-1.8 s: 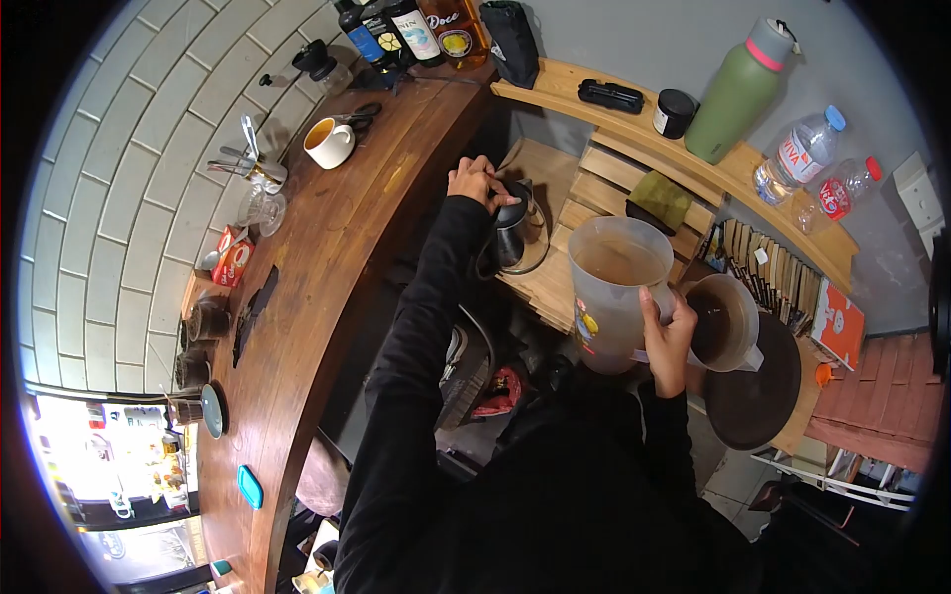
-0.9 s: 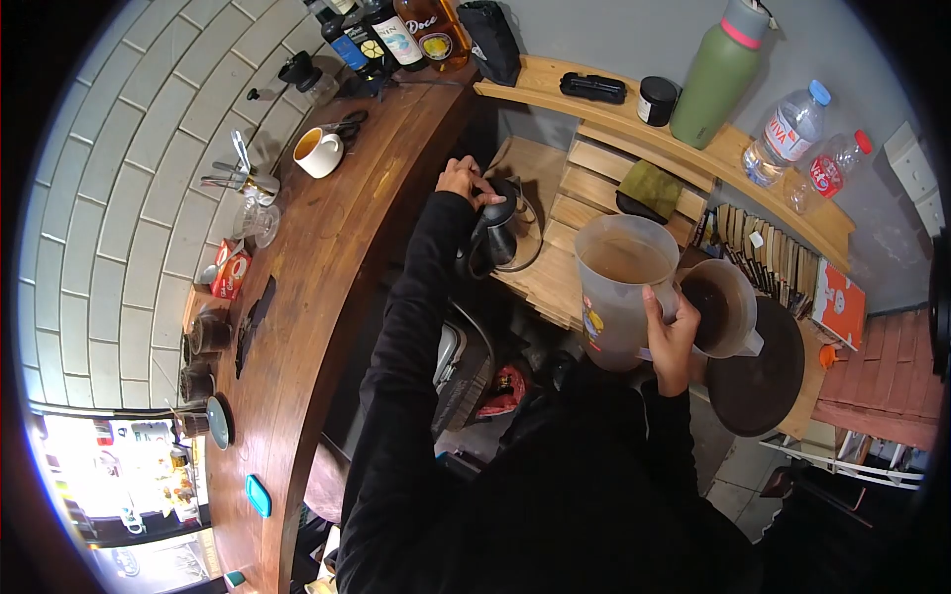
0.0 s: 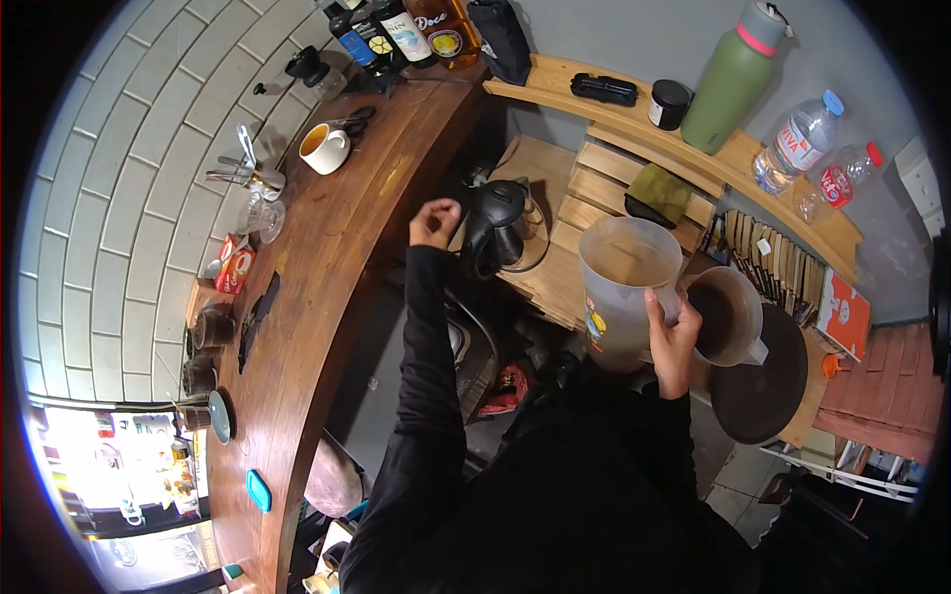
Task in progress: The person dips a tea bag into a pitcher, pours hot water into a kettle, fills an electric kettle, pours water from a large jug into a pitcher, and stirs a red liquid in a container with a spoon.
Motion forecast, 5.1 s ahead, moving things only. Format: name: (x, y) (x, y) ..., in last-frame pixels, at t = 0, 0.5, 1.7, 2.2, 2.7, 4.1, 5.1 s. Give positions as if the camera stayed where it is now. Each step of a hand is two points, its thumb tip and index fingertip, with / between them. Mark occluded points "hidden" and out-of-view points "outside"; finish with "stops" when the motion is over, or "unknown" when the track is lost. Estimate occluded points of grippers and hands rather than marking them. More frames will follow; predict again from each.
translucent plastic pitcher with cartoon print: (627, 288) (612, 288) (613, 289) (604, 289) (581, 294) outside (707, 506)
left hand: (456, 209)/(451, 204) (474, 236)/(462, 220) (489, 255)/(473, 254) (519, 253)/(494, 263) (504, 290)/(506, 284) (622, 589)/(623, 574) (709, 496)/(714, 480)
right hand: (648, 293)/(653, 293) (637, 290)/(640, 289) (634, 294)/(640, 295) (635, 311)/(639, 302) (637, 330)/(647, 338) outside/(585, 593) (632, 587)/(633, 584)

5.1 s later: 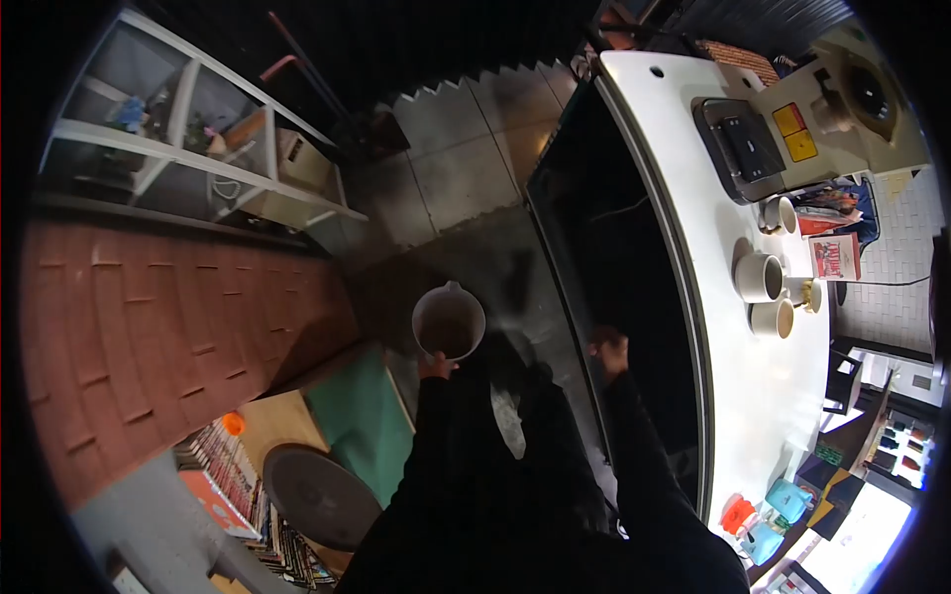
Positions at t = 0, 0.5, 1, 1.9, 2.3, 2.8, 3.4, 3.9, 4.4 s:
translucent plastic pitcher with cartoon print: (449, 322) (483, 316) (505, 327) (506, 323) (507, 321) (507, 320) (516, 317) (505, 314) (476, 311)
large blue water jug: hidden hidden (608, 232) (622, 279) (623, 307) (632, 323) (627, 300) (607, 278) (592, 278)
left hand: (437, 351)/(421, 345) (474, 340)/(460, 329) (496, 349)/(485, 340) (498, 349)/(487, 340) (498, 348)/(486, 339) (497, 345)/(484, 336) (508, 342)/(496, 333) (496, 336)/(481, 324) (469, 330)/(456, 326)
right hand: (599, 332)/(595, 329) (651, 222)/(662, 221) (644, 207)/(668, 206) (653, 288)/(662, 301) (637, 331)/(655, 332) (653, 342)/(659, 348) (660, 317)/(661, 321) (638, 285)/(645, 292) (618, 285)/(624, 294)

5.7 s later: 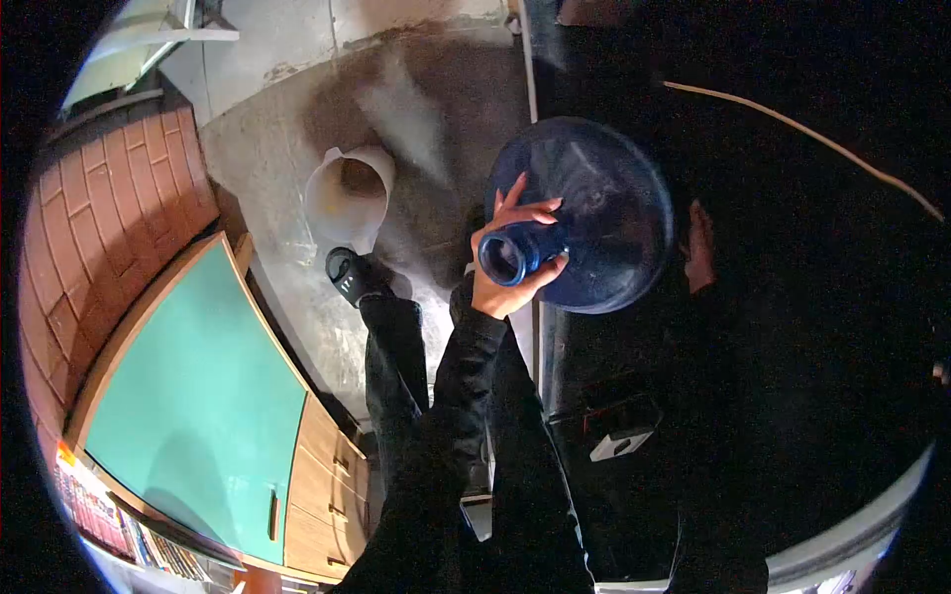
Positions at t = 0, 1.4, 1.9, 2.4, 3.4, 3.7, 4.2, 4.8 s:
large blue water jug: (582, 215) (480, 341) (450, 335) (458, 331) (448, 338) (448, 342) (456, 341) (463, 340)
left hand: (562, 257)/(552, 226) (394, 296)/(417, 287) (372, 255)/(389, 266) (376, 236)/(398, 251) (366, 237)/(392, 251) (369, 242)/(390, 250) (372, 234)/(398, 248) (377, 236)/(401, 249)
right hand: (714, 209)/(710, 213) (586, 391)/(584, 388) (542, 385)/(547, 381) (548, 384)/(556, 387) (537, 393)/(544, 398) (537, 397)/(543, 401) (547, 398)/(555, 411) (560, 401)/(554, 416)

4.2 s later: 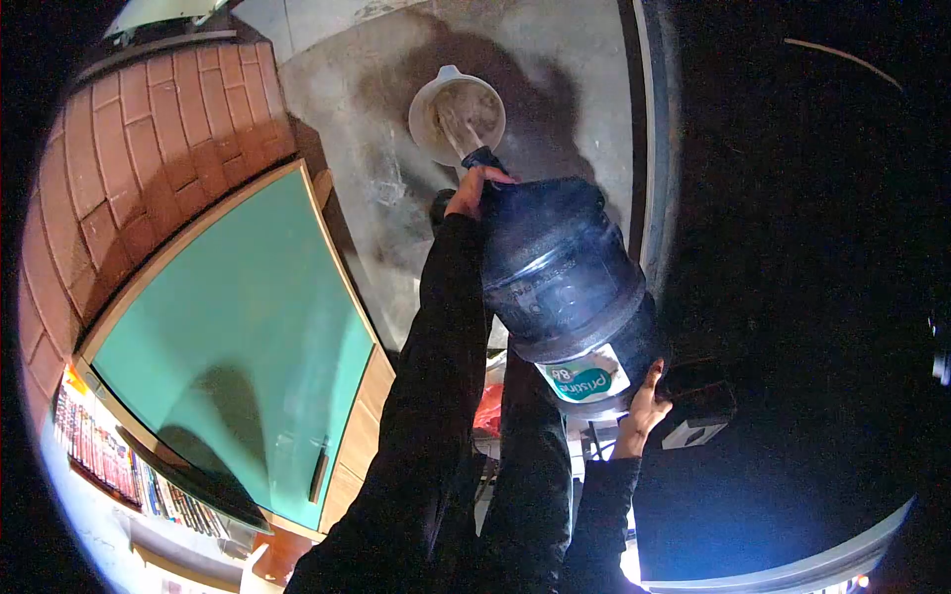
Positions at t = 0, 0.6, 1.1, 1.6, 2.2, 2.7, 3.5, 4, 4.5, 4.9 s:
large blue water jug: (566, 287) (577, 283) (580, 281) (580, 280) (580, 281) (581, 281) (568, 270) (565, 257) (599, 242) (642, 223)
left hand: (480, 164)/(508, 181) (490, 161)/(516, 177) (490, 159)/(510, 178) (484, 155)/(510, 177) (481, 152)/(512, 173) (491, 163)/(510, 175) (476, 159)/(506, 178) (491, 161)/(508, 172) (531, 182)/(543, 169) (603, 243)/(598, 191)
right hand: (656, 361)/(656, 380) (673, 363)/(659, 383) (678, 361)/(661, 403) (680, 358)/(661, 404) (680, 363)/(664, 401) (681, 358)/(665, 394) (671, 337)/(670, 341) (659, 322)/(667, 323) (699, 321)/(686, 330) (748, 278)/(747, 264)

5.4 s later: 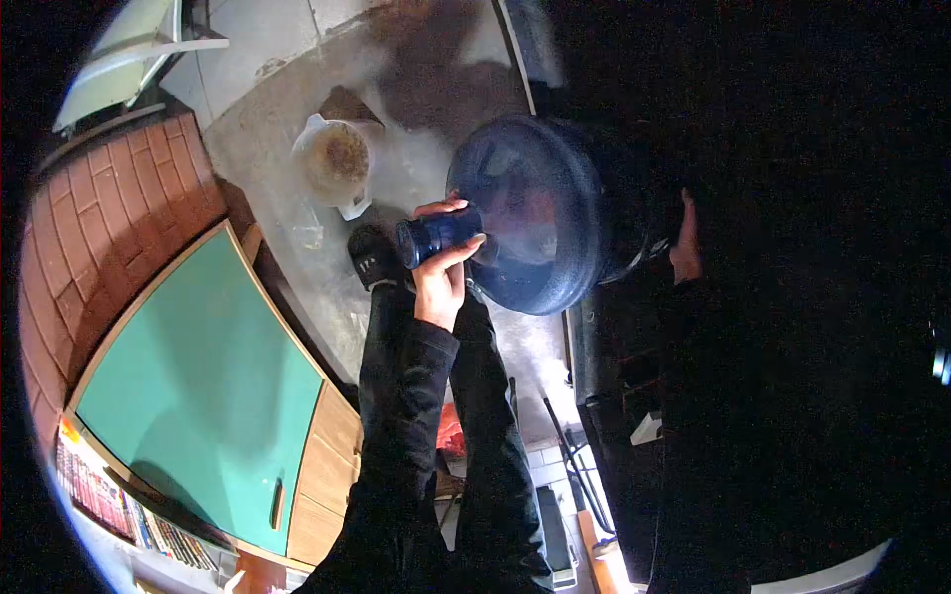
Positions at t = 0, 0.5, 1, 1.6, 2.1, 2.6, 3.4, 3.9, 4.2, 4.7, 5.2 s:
translucent plastic pitcher with cartoon print: (334, 160) (334, 160) (334, 160) (334, 160) (334, 160) (335, 161) (402, 155) (569, 127) (622, 101) (619, 94) (633, 97)
large blue water jug: (553, 212) (595, 204) (667, 234) (663, 237) (663, 237) (663, 237) (663, 237) (663, 237) (663, 237) (663, 237) hidden
left hand: (475, 248)/(451, 209) (628, 251)/(595, 195) (670, 306)/(684, 271) (419, 234)/(420, 216) (275, 179)/(287, 174) (286, 127)/(299, 127) (340, 120)/(363, 120) (543, 64)/(525, 47) (656, 54)/(628, 39) (676, 66)/(635, 45) (494, 100)/(498, 97)
right hand: (686, 198)/(677, 192) (729, 255)/(751, 234) (759, 302)/(774, 288) (731, 321)/(734, 323) (388, 230)/(402, 217) (331, 215)/(346, 202) (418, 210)/(430, 206) (575, 223)/(578, 216) (615, 181)/(620, 174) (630, 160)/(632, 152) (620, 187)/(634, 173)

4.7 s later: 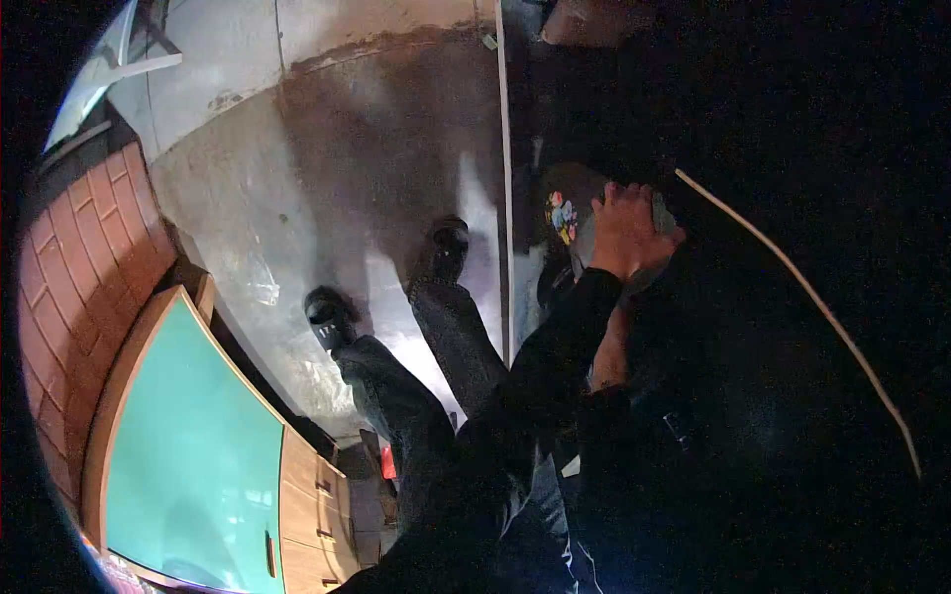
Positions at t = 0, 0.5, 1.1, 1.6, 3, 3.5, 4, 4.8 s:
left hand: (676, 241)/(641, 192) (499, 296)/(497, 271) outside outside outside outside outside outside
right hand: (600, 303)/(602, 287) (588, 343)/(601, 321) outside outside outside outside outside outside

